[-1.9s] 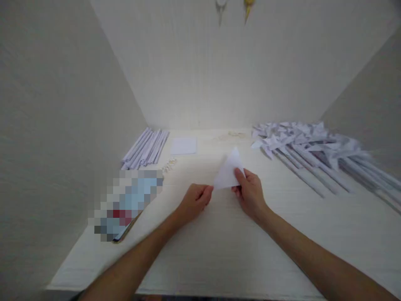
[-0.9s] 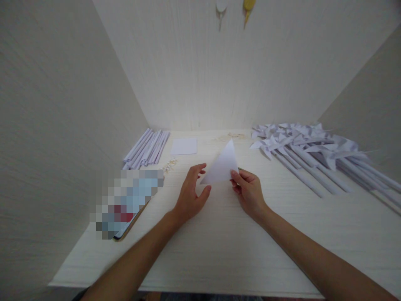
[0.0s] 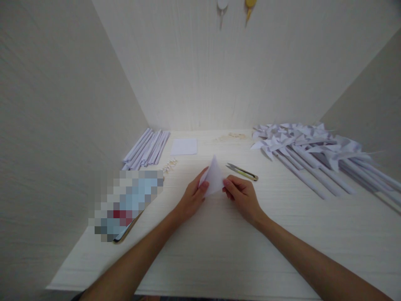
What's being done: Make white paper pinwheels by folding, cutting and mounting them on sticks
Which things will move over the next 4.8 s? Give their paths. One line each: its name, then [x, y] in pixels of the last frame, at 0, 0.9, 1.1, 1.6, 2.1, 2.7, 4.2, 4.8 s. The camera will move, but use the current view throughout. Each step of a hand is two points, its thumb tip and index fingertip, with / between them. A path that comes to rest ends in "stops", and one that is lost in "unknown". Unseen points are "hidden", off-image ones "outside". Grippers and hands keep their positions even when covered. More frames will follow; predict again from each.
white paper square: [214, 178] [214, 185] [217, 190] [226, 183] [217, 181] [212, 178] [209, 177] [214, 179]
right hand: [224, 180]/[225, 193] [224, 181]/[221, 181] [222, 182]/[220, 183] [232, 173]/[231, 174] [232, 176]/[232, 178] [238, 173]/[241, 183] [231, 177]/[230, 160] [232, 178]/[229, 172]

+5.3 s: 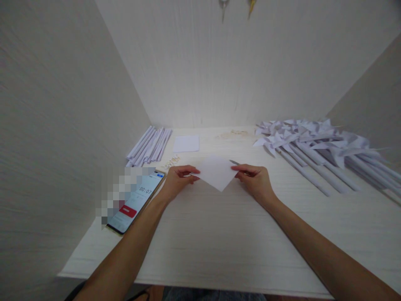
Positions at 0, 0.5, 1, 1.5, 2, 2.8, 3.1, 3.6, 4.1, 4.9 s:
white paper square: [216, 172] [212, 169] [211, 166] [224, 157] [211, 165] [212, 168] [212, 170] [214, 171] [213, 173] [211, 189]
left hand: [200, 179]/[199, 172] [195, 170]/[195, 172] [197, 169]/[195, 170] [191, 164]/[187, 169] [202, 169]/[201, 171] [198, 169]/[193, 175] [202, 171]/[198, 177] [204, 174]/[198, 158] [201, 173]/[201, 162] [202, 170]/[197, 173]
right hand: [235, 174]/[232, 168] [232, 173]/[232, 166] [233, 169]/[233, 171] [241, 165]/[243, 166] [231, 169]/[232, 172] [223, 179]/[227, 160] [222, 183]/[215, 174] [223, 178]/[223, 169] [225, 179]/[225, 170] [210, 196]/[210, 182]

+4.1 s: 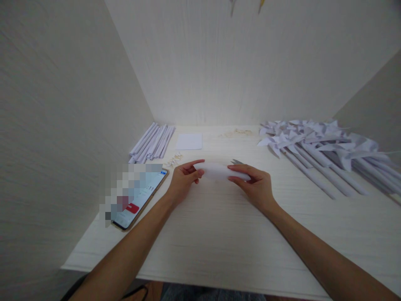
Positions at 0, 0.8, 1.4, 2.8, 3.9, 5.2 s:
white paper square: [217, 171] [214, 188] [214, 187] [214, 187] [212, 178] [214, 177]
left hand: [205, 171]/[205, 160] [207, 168]/[201, 171] [209, 170]/[212, 169] [201, 165]/[210, 167] [192, 159]/[200, 160] [191, 159]/[198, 161]
right hand: [229, 178]/[229, 168] [214, 194]/[214, 180] [214, 196]/[221, 199] [214, 197]/[222, 201] [220, 184]/[219, 175] [235, 172]/[237, 167]

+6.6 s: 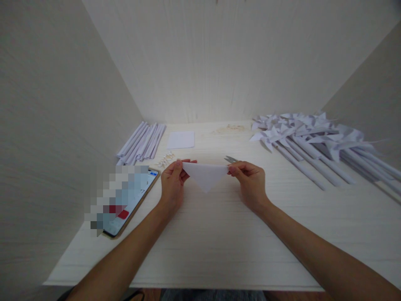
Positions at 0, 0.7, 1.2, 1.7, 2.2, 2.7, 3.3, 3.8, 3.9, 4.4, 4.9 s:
white paper square: [206, 175] [211, 175] [211, 178] [213, 178] [213, 178] [214, 178] [217, 177] stops
left hand: [182, 158]/[188, 162] [187, 160]/[195, 162] [189, 161]/[196, 162] [202, 168]/[201, 165] [205, 170]/[201, 166] [204, 170]/[201, 167] [209, 171]/[206, 168] [199, 164]/[205, 167] stops
right hand: [228, 167]/[229, 170] [231, 162]/[232, 167] [216, 178]/[215, 166] [218, 172]/[216, 171] [220, 170]/[217, 170] [219, 169]/[216, 171] [222, 168]/[224, 167] [224, 166]/[226, 166] [227, 163]/[228, 165] [244, 154]/[228, 161] [241, 153]/[229, 160]

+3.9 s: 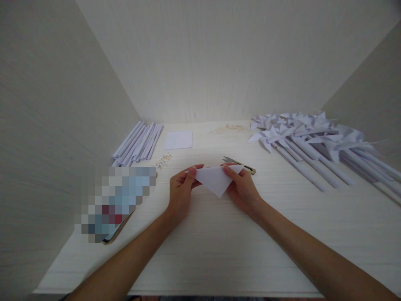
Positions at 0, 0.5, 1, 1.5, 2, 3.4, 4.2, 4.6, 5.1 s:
white paper square: [216, 179] [217, 177] [217, 178] [213, 176] [211, 177] [210, 184] [238, 176] [216, 204] [219, 206]
left hand: [196, 167]/[203, 167] [196, 167]/[202, 166] [194, 166]/[202, 166] [190, 162]/[200, 165] [190, 162]/[199, 166] [193, 166]/[198, 174] [182, 160]/[184, 166] [215, 182]/[206, 197] [216, 183]/[205, 197]
right hand: [224, 165]/[225, 167] [242, 156]/[226, 163] [239, 155]/[227, 162] [238, 156]/[225, 164] [236, 158]/[224, 165] [229, 159]/[227, 170] [246, 151]/[240, 164] [220, 171]/[227, 189] [224, 168]/[232, 186]

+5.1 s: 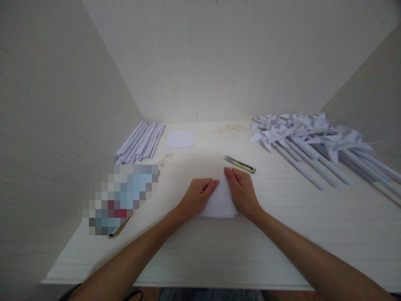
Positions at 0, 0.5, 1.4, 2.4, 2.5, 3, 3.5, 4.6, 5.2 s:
white paper square: [221, 202] [239, 171] [210, 201] [201, 182] [211, 182] [220, 202] [227, 189] [223, 172] [222, 167]
left hand: [218, 180]/[207, 194] [201, 169]/[206, 189] [208, 170]/[200, 187] [187, 159]/[185, 175] [198, 165]/[196, 177] [218, 180]/[208, 196] [219, 182]/[205, 196] [205, 170]/[197, 189] [202, 168]/[194, 162]
right hand: [226, 166]/[233, 183] [257, 149]/[255, 166] [209, 180]/[222, 194] [212, 178]/[217, 185] [221, 171]/[224, 177] [219, 169]/[227, 183] [234, 159]/[239, 176] [226, 165]/[228, 175] [226, 166]/[223, 175]

